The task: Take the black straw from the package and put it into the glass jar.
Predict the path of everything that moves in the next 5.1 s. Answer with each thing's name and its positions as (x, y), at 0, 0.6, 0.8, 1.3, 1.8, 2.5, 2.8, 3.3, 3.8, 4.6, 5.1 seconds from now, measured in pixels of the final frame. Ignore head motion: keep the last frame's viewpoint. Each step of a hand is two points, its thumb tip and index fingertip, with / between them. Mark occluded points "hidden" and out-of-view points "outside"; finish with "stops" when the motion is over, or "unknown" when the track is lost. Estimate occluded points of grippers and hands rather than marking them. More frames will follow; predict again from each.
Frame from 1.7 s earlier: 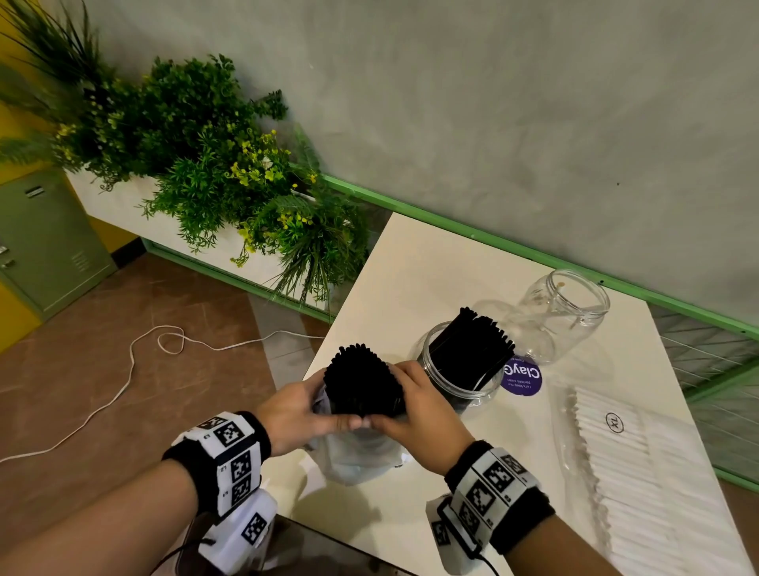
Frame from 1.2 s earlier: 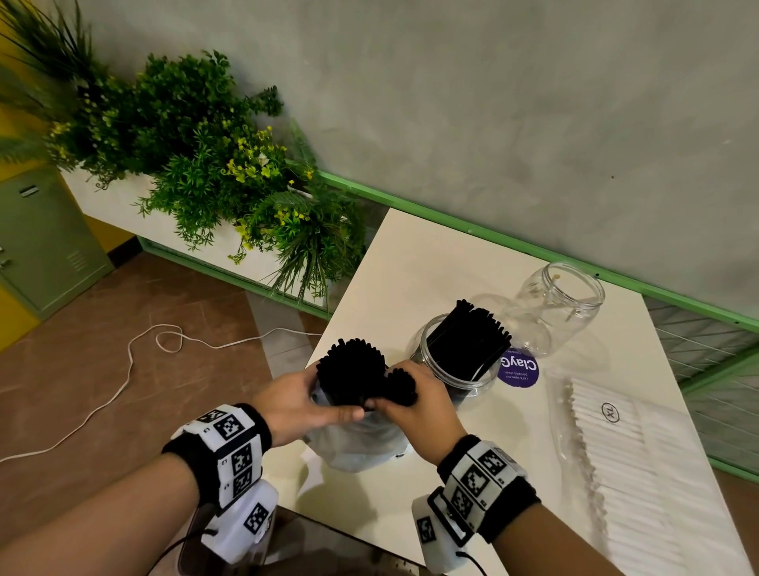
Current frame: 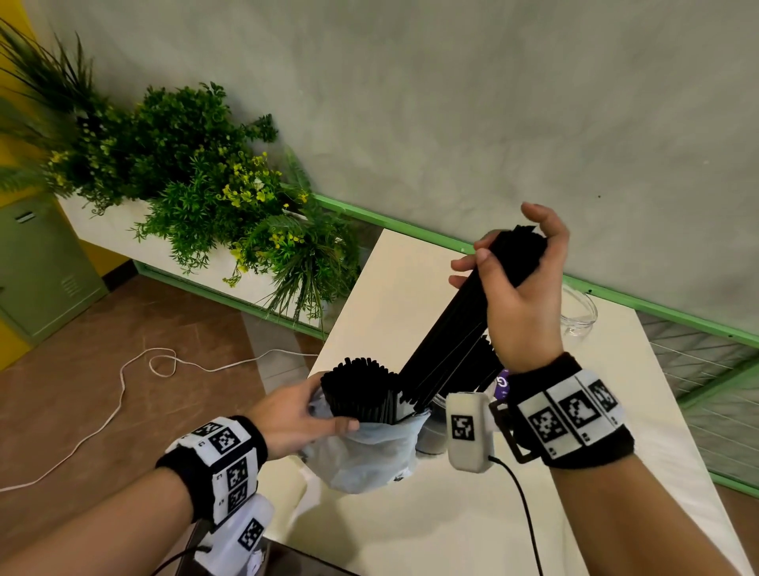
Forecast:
bundle of black straws: (470, 318) (500, 336) (498, 353) (457, 361) (469, 354) (460, 366) (462, 365) (468, 367) (471, 368) hidden hidden
right hand: (488, 254)/(521, 211) (537, 296)/(570, 265) (524, 315)/(555, 286) (463, 339)/(473, 321) (481, 323)/(489, 304) (457, 343)/(460, 332) (460, 336)/(469, 327) (468, 349)/(484, 352) (485, 354)/(493, 335) (468, 375)/(465, 366) (507, 364)/(500, 336)

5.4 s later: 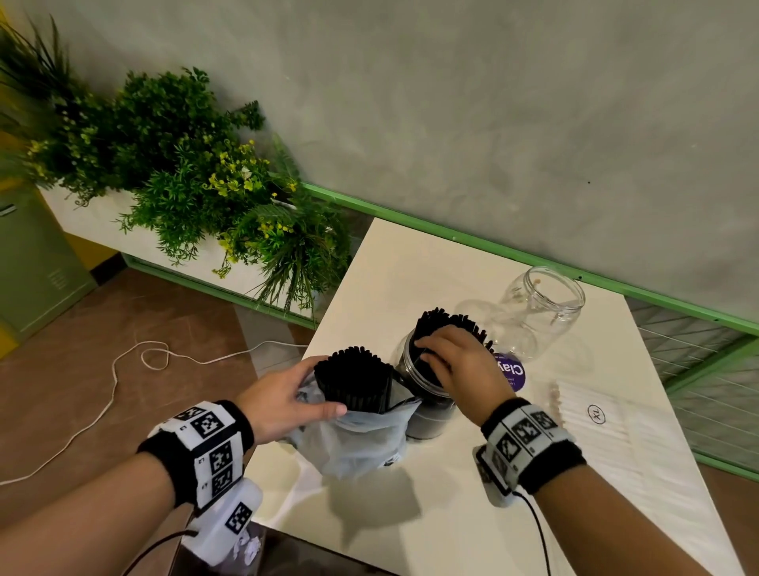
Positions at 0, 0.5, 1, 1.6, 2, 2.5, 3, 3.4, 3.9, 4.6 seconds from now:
plastic package of black straws: (355, 420) (353, 419) (353, 418) (353, 418) (354, 420) (353, 421) (352, 418) (351, 419) (342, 431) (344, 436)
left hand: (347, 409)/(340, 356) (346, 406)/(340, 353) (345, 407)/(339, 352) (344, 402)/(337, 352) (343, 406)/(337, 354) (343, 411)/(335, 355) (344, 409)/(334, 353) (345, 405)/(340, 353) (333, 419)/(333, 402) (337, 441)/(334, 375)
right hand: (426, 353)/(419, 339) (442, 352)/(446, 309) (450, 303)/(444, 297) (427, 336)/(458, 294) (415, 318)/(430, 310) (438, 303)/(441, 298) (439, 321)/(438, 305) (465, 346)/(463, 325) (343, 437)/(359, 384) (356, 422)/(371, 404)

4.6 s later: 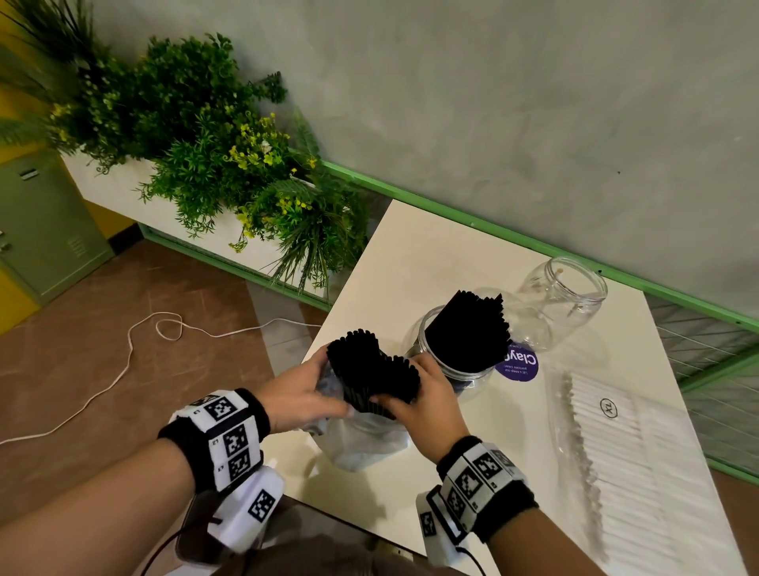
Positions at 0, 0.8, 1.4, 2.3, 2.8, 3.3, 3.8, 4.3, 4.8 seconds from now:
plastic package of black straws: (361, 411) (366, 405) (367, 408) (372, 399) stops
bundle of black straws: (397, 380) (432, 357) (491, 307) (491, 313) (466, 328) (489, 331) (502, 334) hidden hidden
left hand: (355, 415)/(353, 351) (374, 390)/(348, 338) (373, 392)/(352, 340) (376, 387)/(355, 331) stops
right hand: (373, 398)/(388, 382) (406, 348)/(413, 342) (513, 263)/(599, 202) (493, 279)/(528, 252) (467, 317)/(486, 270) (492, 305)/(484, 302) (515, 312)/(533, 303) (451, 311)/(471, 277) (457, 294)/(442, 277)

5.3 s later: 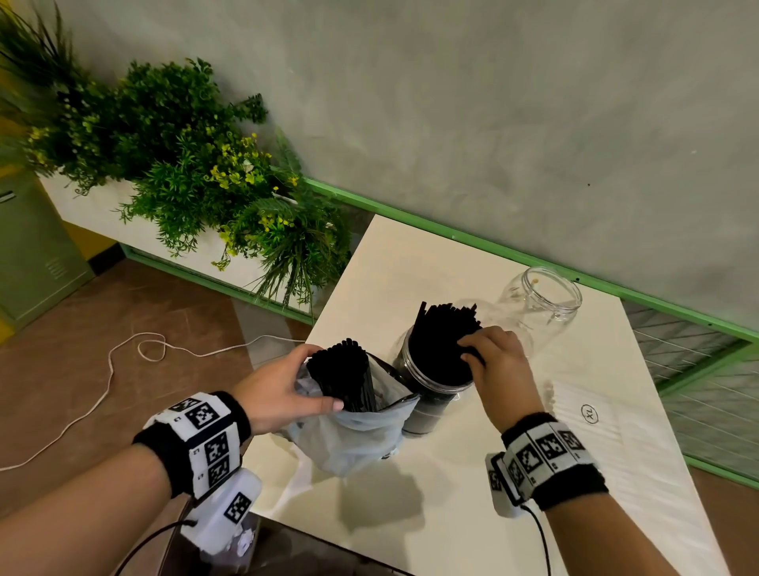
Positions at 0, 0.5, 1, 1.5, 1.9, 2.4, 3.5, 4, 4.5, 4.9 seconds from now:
plastic package of black straws: (350, 416) (351, 414) (349, 410) (351, 409) (353, 412) (350, 412) (351, 407) (351, 404) stops
left hand: (346, 407)/(330, 348) (347, 404)/(331, 344) (346, 399)/(329, 345) (344, 397)/(331, 343) (348, 401)/(334, 346) (343, 400)/(327, 345) (345, 391)/(330, 341) (345, 387)/(329, 339) stops
right hand: (469, 359)/(461, 345) (460, 351)/(466, 318) (463, 347)/(454, 342) (435, 363)/(432, 337) (433, 310)/(438, 305) (442, 337)/(449, 305) (455, 304)/(444, 300) (420, 317)/(420, 287) (448, 311)/(443, 318) (474, 300)/(467, 301)

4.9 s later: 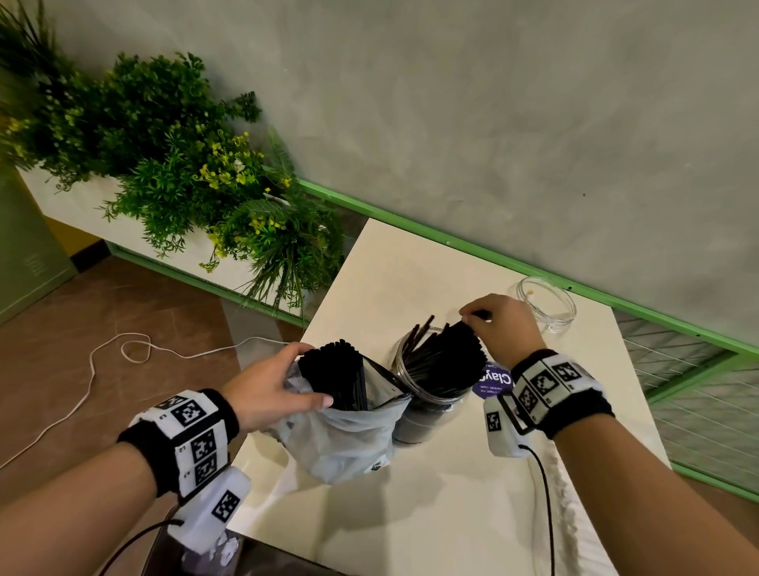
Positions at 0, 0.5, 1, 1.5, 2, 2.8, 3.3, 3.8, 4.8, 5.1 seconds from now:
plastic package of black straws: (340, 418) (340, 418) (339, 420) (344, 417) (342, 415) (343, 413) (342, 416) (342, 417) (334, 434) (332, 435)
left hand: (333, 402)/(318, 351) (335, 401)/(319, 349) (333, 403)/(319, 348) (340, 401)/(323, 348) (336, 402)/(319, 351) (334, 396)/(320, 351) (332, 399)/(319, 354) (334, 400)/(321, 355) (338, 407)/(325, 366) (339, 418)/(326, 371)
right hand: (470, 313)/(462, 314) (445, 335)/(445, 308) (456, 326)/(450, 336) (410, 356)/(453, 314) (426, 314)/(437, 306) (433, 312)/(432, 306) (436, 301)/(432, 295) (418, 373)/(408, 343) (334, 421)/(351, 368) (335, 415)/(354, 393)

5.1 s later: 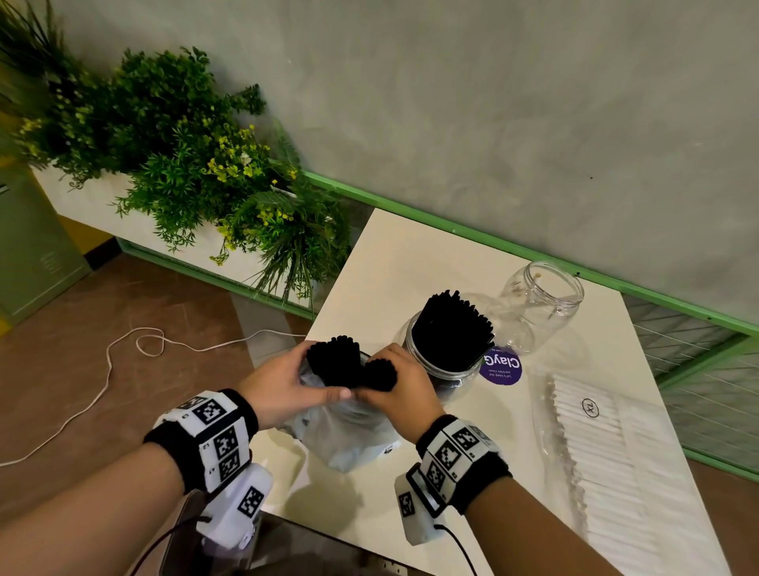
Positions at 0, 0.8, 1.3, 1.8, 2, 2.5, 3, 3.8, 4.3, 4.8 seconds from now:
plastic package of black straws: (346, 411) (348, 409) (359, 405) (358, 408) (359, 407) (363, 405) (360, 403) (356, 398) (362, 402) (359, 406)
bundle of black straws: (378, 375) (385, 373) (412, 334) (428, 327) (449, 319) (519, 289) (493, 321) (461, 324) (461, 331) (462, 341)
left hand: (353, 392)/(338, 352) (355, 385)/(334, 344) (359, 381)/(338, 344) (356, 388)/(332, 344) (360, 387)/(334, 343) (358, 385)/(333, 339) (359, 381)/(331, 337) (357, 376)/(332, 337) (360, 383)/(337, 337) (354, 385)/(332, 342)
right hand: (348, 394)/(365, 373) (363, 380)/(370, 367) (417, 299)/(425, 275) (443, 283)/(453, 252) (479, 266)/(500, 237) (569, 245)/(614, 223) (529, 290)/(556, 274) (461, 298)/(468, 282) (457, 308)/(462, 302) (474, 325)/(468, 318)

